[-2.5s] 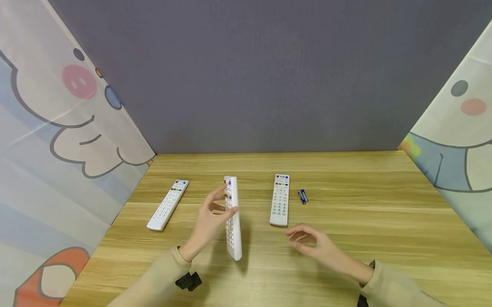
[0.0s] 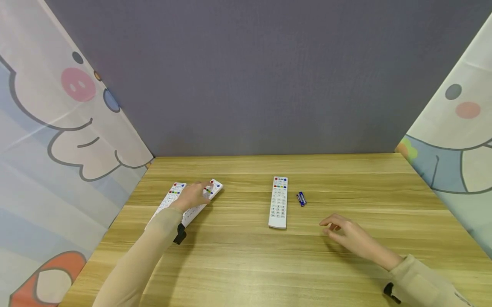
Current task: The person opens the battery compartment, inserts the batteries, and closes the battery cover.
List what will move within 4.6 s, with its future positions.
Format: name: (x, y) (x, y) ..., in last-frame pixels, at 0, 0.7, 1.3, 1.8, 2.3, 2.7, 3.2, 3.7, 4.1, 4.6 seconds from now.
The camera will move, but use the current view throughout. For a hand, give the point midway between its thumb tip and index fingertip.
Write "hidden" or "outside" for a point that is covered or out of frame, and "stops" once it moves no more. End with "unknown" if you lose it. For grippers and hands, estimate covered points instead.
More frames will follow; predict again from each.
left hand: (208, 195) (209, 195) (210, 193) (227, 189) (252, 194) (265, 198) (278, 202) (287, 206) stops

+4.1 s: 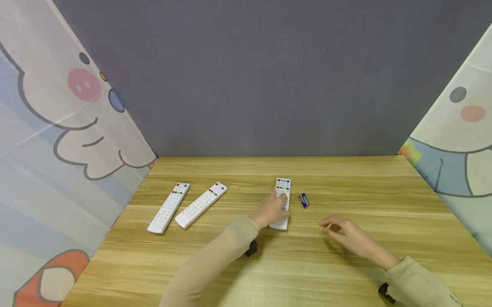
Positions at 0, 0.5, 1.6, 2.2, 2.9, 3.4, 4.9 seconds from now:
left hand: (290, 209) (288, 208) (281, 199) (279, 202) (279, 209) (277, 212) (258, 198)
right hand: (326, 232) (327, 233) (322, 235) (312, 237) (301, 232) (295, 232) (293, 239)

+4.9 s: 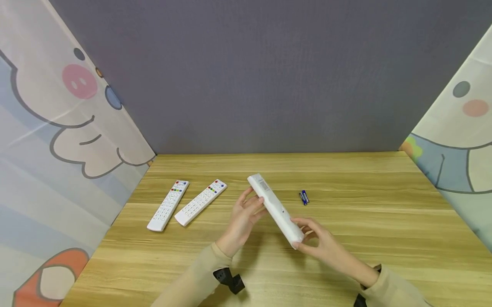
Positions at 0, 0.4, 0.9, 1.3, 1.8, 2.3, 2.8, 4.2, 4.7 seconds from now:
white remote control: (276, 210) (275, 212) (275, 215) (273, 217) (271, 217) (271, 219) (272, 221) stops
white battery cover: (291, 224) (292, 228) (292, 229) (291, 231) (288, 231) (288, 233) (288, 235) (288, 239) (289, 240)
left hand: (258, 196) (256, 198) (254, 201) (254, 203) (251, 204) (251, 205) stops
right hand: (293, 237) (295, 241) (297, 243) (295, 246) (294, 244) (287, 240) (283, 239) (283, 245) (283, 245)

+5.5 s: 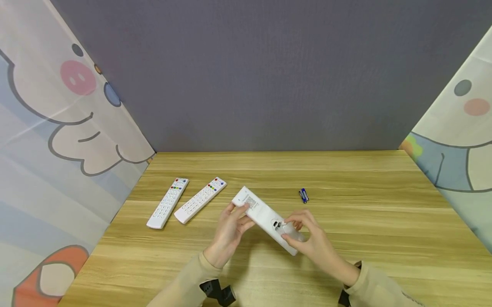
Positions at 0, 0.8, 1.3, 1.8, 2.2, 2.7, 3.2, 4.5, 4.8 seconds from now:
white remote control: (268, 220) (266, 221) (260, 218) (257, 219) (256, 220) (255, 221) (255, 221) (259, 224) (259, 225)
white battery cover: (291, 231) (295, 222) (308, 221) (321, 222) (327, 219) (329, 218) stops
left hand: (247, 204) (245, 205) (238, 204) (235, 204) (234, 206) (234, 207) (234, 207) (239, 209) (239, 210)
right hand: (285, 235) (292, 225) (306, 225) (320, 226) (325, 222) (326, 222) (325, 221) (308, 194) (307, 193)

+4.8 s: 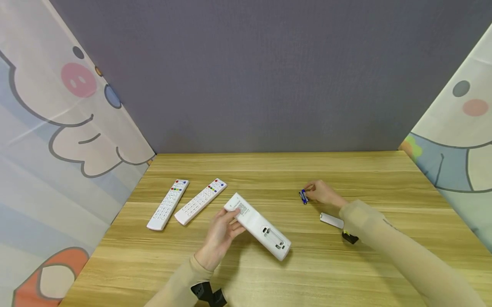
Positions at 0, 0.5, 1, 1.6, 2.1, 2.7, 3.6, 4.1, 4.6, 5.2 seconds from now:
blue battery: (305, 196) (307, 195) (309, 195) (309, 192) (305, 195) (295, 207) (282, 224) (278, 230) stops
right hand: (307, 194) (306, 195) (308, 195) (309, 191) (305, 195) (295, 208) (279, 224) (275, 229) (274, 232) (274, 240)

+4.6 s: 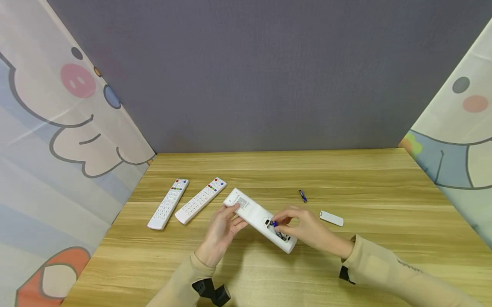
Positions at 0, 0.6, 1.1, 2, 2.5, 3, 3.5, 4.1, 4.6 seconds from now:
blue battery: (278, 229) (276, 232) (276, 233) (276, 235) (274, 235) (273, 235) stops
right hand: (274, 230) (274, 238) (274, 247) (277, 247) (276, 248) (274, 251) (277, 245) (286, 226) (296, 206)

